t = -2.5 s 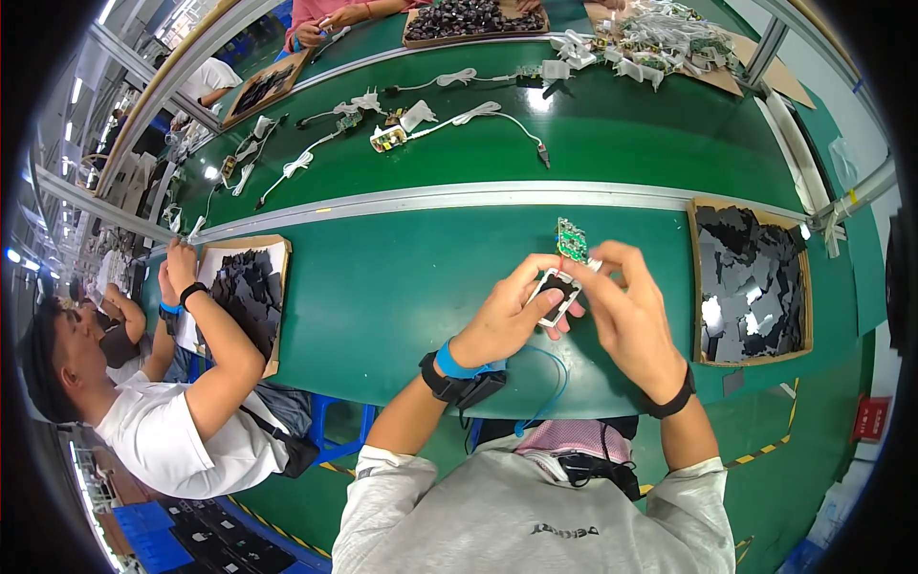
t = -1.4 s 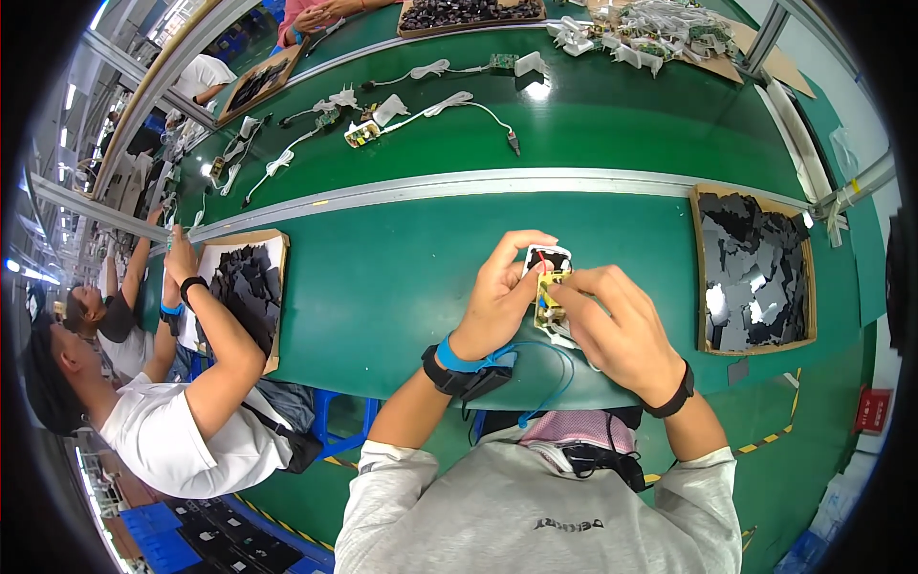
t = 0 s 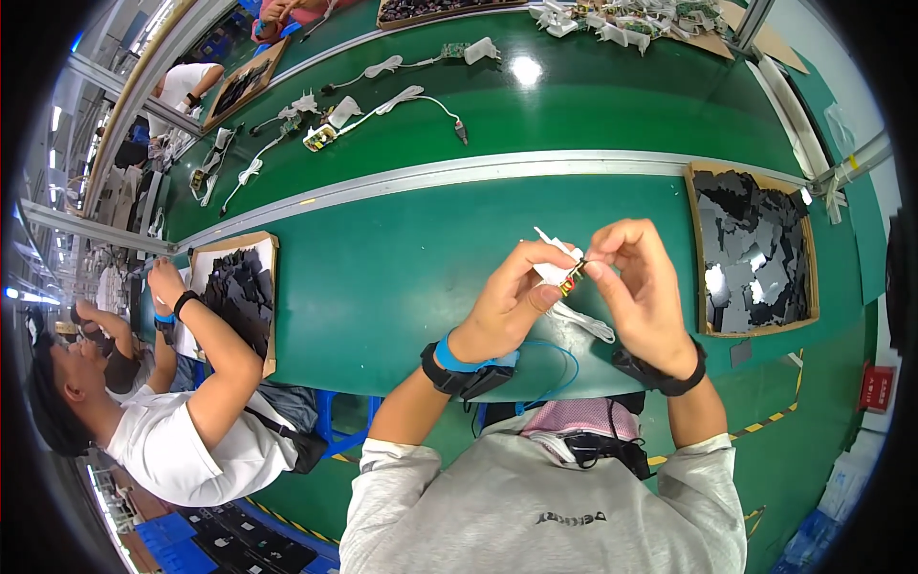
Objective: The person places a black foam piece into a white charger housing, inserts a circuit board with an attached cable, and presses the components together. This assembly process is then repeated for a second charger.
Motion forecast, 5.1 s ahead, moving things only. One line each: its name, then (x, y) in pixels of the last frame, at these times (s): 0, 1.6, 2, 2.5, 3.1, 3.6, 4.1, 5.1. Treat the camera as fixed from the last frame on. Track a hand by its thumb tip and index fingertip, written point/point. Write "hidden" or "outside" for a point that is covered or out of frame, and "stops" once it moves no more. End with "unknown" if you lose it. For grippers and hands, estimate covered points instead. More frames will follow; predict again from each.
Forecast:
white charger housing: (554, 264) (565, 258) (573, 235) (580, 235) (592, 237) (593, 253) (609, 103) (610, 92)
circuit board with white cable: (569, 280) (572, 275) (577, 252) (580, 240) (590, 246) (574, 290) (607, 114) (610, 92)
white charger housing: hidden hidden hidden (530, 33) (530, 33) (530, 33) (530, 33) (645, 288)
circuit board with white cable: hidden hidden hidden (524, 51) (524, 51) (524, 51) (524, 51) (683, 256)
left hand: (559, 289)/(568, 256) (584, 274)/(583, 234) (579, 259)/(585, 227) (584, 252)/(583, 214) (598, 261)/(594, 216) (601, 294)/(586, 236) (570, 130)/(558, 86) (666, 197)/(713, 184)
right hand: (585, 269)/(597, 253) (589, 262)/(596, 219) (588, 272)/(586, 220) (596, 262)/(598, 238) (612, 264)/(608, 240) (631, 324)/(615, 282) (738, 207)/(756, 164) (666, 301)/(668, 245)

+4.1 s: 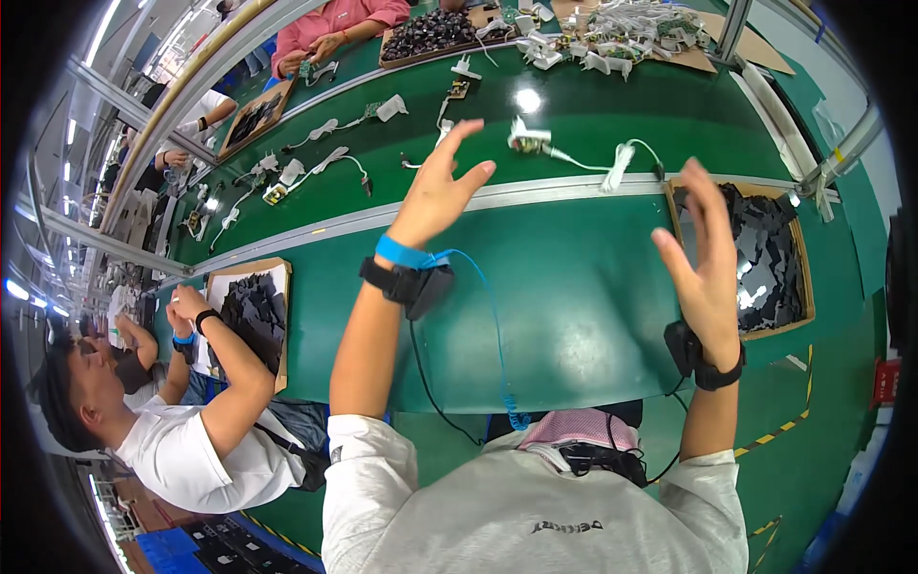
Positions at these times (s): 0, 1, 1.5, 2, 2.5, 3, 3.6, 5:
white charger housing: (528, 133) (493, 136) stops
circuit board with white cable: (526, 145) (493, 136) stops
white charger housing: (465, 67) (497, 337) (572, 356) (613, 365) (591, 344) (594, 329) (582, 314) (601, 290)
circuit board with white cable: (458, 89) (520, 309) (580, 371) (623, 326) (602, 324) (640, 307) (637, 287) (608, 245)
left hand: (486, 167)/(476, 123) (482, 256)/(542, 231) (528, 402)/(593, 405) (561, 338)/(583, 292) (595, 361)/(603, 311) (592, 354)/(597, 295) (590, 313)/(598, 275) (610, 306)/(617, 267)
right hand: (665, 229)/(685, 177) (572, 338)/(568, 282) (587, 363)/(573, 347) (626, 308)/(617, 304) (614, 312)/(612, 290) (639, 309)/(651, 273) (645, 300)/(654, 265) (656, 290)/(662, 277)

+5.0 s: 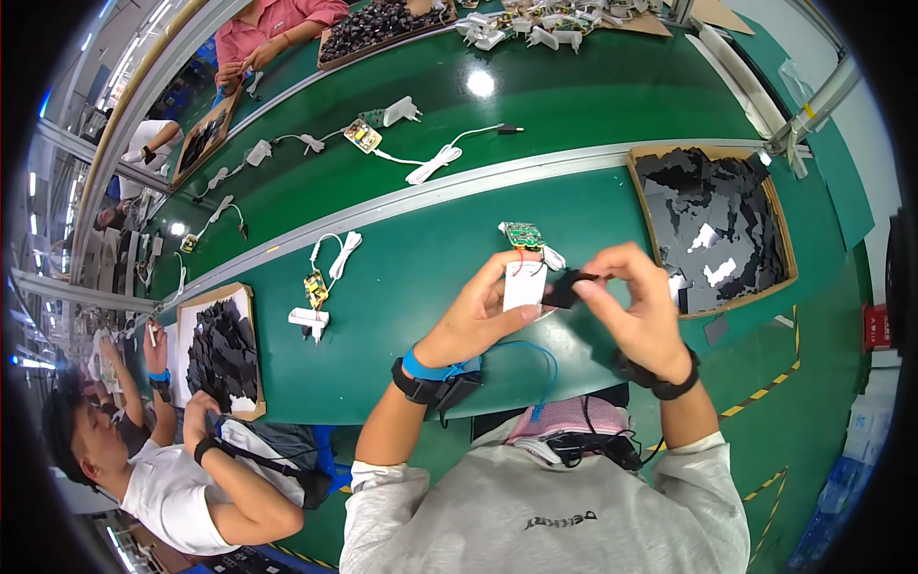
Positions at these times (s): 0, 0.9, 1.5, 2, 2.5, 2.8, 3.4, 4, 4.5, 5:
white charger housing: (524, 287) (532, 287) (541, 276) (531, 260) (530, 254) (540, 254) (545, 254) (553, 266) (557, 265) (537, 249)
circuit board with white cable: (524, 235) (545, 235) (577, 269) (554, 296) (546, 290) (553, 288) (560, 282) (583, 265) (593, 260) (567, 251)
black foam piece: (568, 288) (533, 284) (547, 276) (533, 258) (529, 251) (537, 252) (541, 250) (556, 265) (559, 261) (537, 241)
left hand: (534, 304)/(539, 258) (542, 285)/(552, 259) (549, 276)/(558, 259) (533, 259)/(540, 237) (534, 251)/(539, 225) (541, 254)/(548, 228) (543, 255)/(551, 228) (563, 273)/(576, 247) (570, 268)/(577, 240) (543, 246)/(547, 226)
right hand: (585, 282)/(590, 266) (565, 284)/(554, 265) (592, 277)/(571, 251) (567, 313)/(549, 276) (568, 289)/(543, 266) (578, 295)/(546, 272) (581, 288)/(567, 266) (601, 264)/(591, 241) (606, 259)/(592, 242) (670, 333)/(657, 332)

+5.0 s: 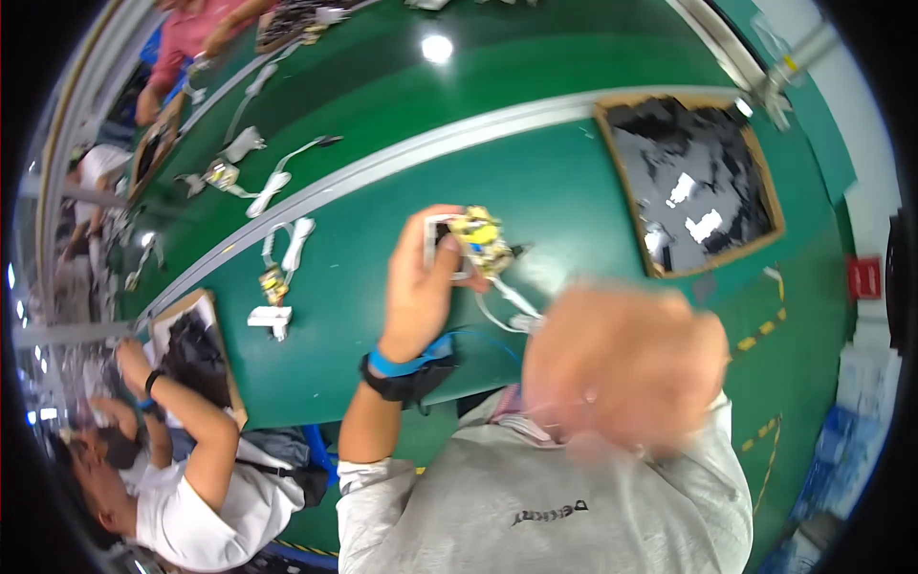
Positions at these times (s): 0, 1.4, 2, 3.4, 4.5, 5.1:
white charger housing: (445, 244) (453, 247) (466, 249) (465, 245) (445, 246) (454, 257)
circuit board with white cable: (482, 241) (470, 260) (470, 257) (468, 254) (458, 262) (458, 288)
left hand: (450, 239)/(456, 214) (455, 253)/(456, 216) (445, 249)/(468, 203) (430, 241)/(468, 206) (441, 274)/(443, 225) (476, 283)/(463, 243)
right hand: (574, 403)/(542, 414) (509, 283)/(478, 264) (502, 277)/(467, 250) (490, 274)/(467, 257) (496, 274)/(476, 263) (483, 275)/(475, 236)

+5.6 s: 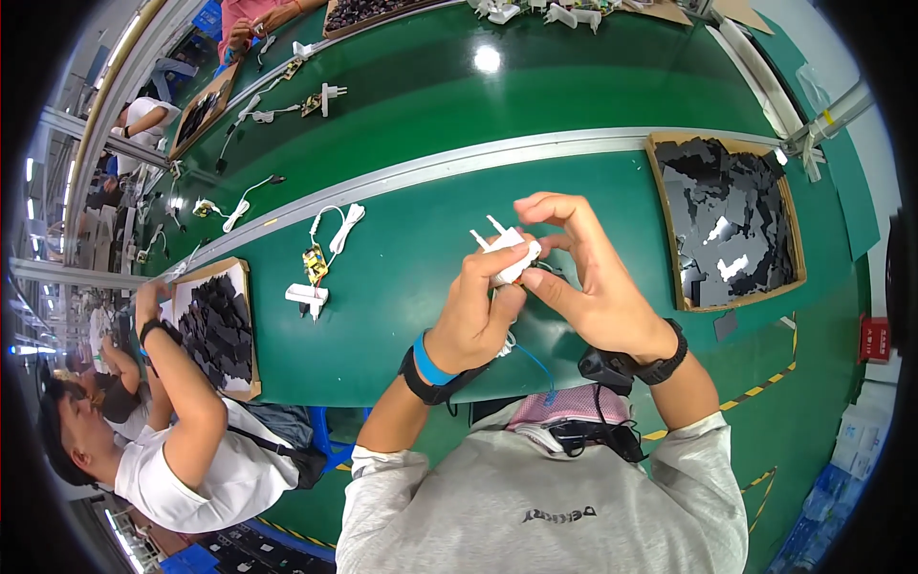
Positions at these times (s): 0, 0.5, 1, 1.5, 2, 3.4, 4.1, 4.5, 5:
white charger housing: (509, 255) (515, 245) (516, 251) (522, 254) (508, 264) (313, 117) stops
circuit board with white cable: (514, 280) (517, 260) (515, 257) (522, 261) (506, 289) (313, 117) stops
white charger housing: (307, 296) (307, 296) (307, 296) (307, 296) (307, 296) (368, 305) (506, 327) (492, 285) (525, 312)
circuit board with white cable: (314, 263) (314, 263) (314, 263) (314, 263) (314, 263) (403, 246) (546, 300) (546, 285) (576, 264)
left hand: (527, 290)/(525, 251) (520, 266)/(521, 234) (519, 261)/(513, 220) (528, 269)/(522, 227) (500, 306)/(475, 246) (389, 315)/(379, 264) (496, 328)/(509, 288) (485, 284)/(495, 273) (527, 319)/(538, 284)
right hand: (533, 267)/(529, 216) (536, 270)/(510, 228) (538, 267)/(535, 243) (546, 273)/(531, 246) (527, 332)/(517, 240) (594, 287)/(577, 251) (581, 286)/(539, 263) (586, 300)/(558, 270) (601, 263)/(597, 255)

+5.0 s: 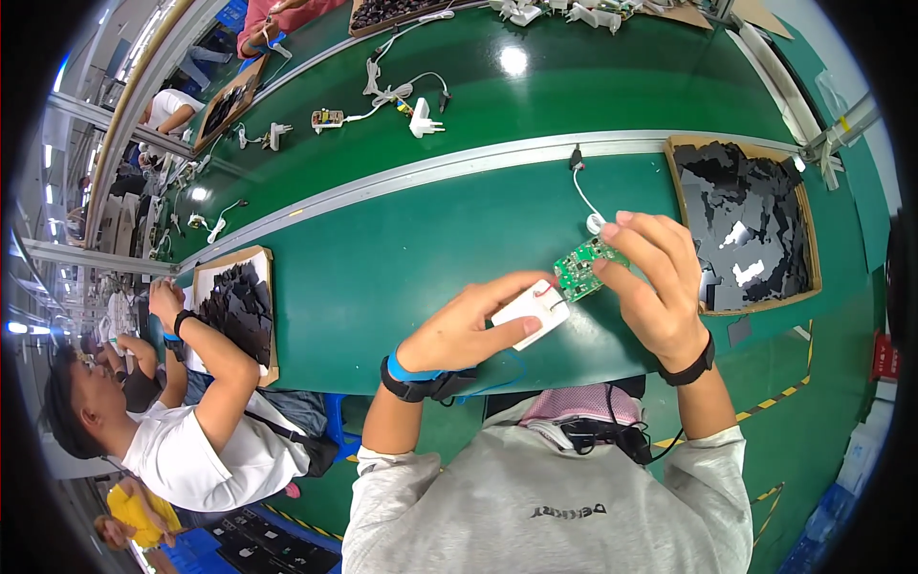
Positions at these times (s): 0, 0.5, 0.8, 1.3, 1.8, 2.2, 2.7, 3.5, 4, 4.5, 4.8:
white charger housing: (531, 314) (499, 313) (495, 275) (542, 267) (554, 263) (558, 259) (556, 267) (557, 262) (567, 265) (567, 251) (558, 253)
circuit board with white cable: (585, 268) (533, 247) (528, 220) (580, 234) (580, 228) (577, 229) (589, 243) (602, 261) (620, 242) (617, 223) (605, 224)
black foam piece: hidden hidden hidden (717, 254) (559, 269) (561, 264) (557, 267) (558, 262) (567, 266) (566, 252) (554, 253)
left hand: (534, 321)/(547, 286) (509, 330)/(519, 277) (503, 285)/(505, 242) (547, 275)/(547, 233) (537, 255)/(555, 231) (550, 258)/(562, 230) (561, 269)/(567, 243) (560, 260)/(569, 242) (572, 266)/(578, 251) (567, 249)/(572, 230) (555, 246)/(557, 227)
right hand: (611, 268)/(605, 260) (623, 274)/(630, 229) (737, 272)/(737, 242) (730, 265)/(730, 249) (581, 267)/(576, 253) (581, 264)/(576, 250) (600, 265)/(586, 227) (609, 290)/(592, 249) (624, 273)/(604, 235) (690, 359)/(659, 321) (799, 532)/(733, 543)

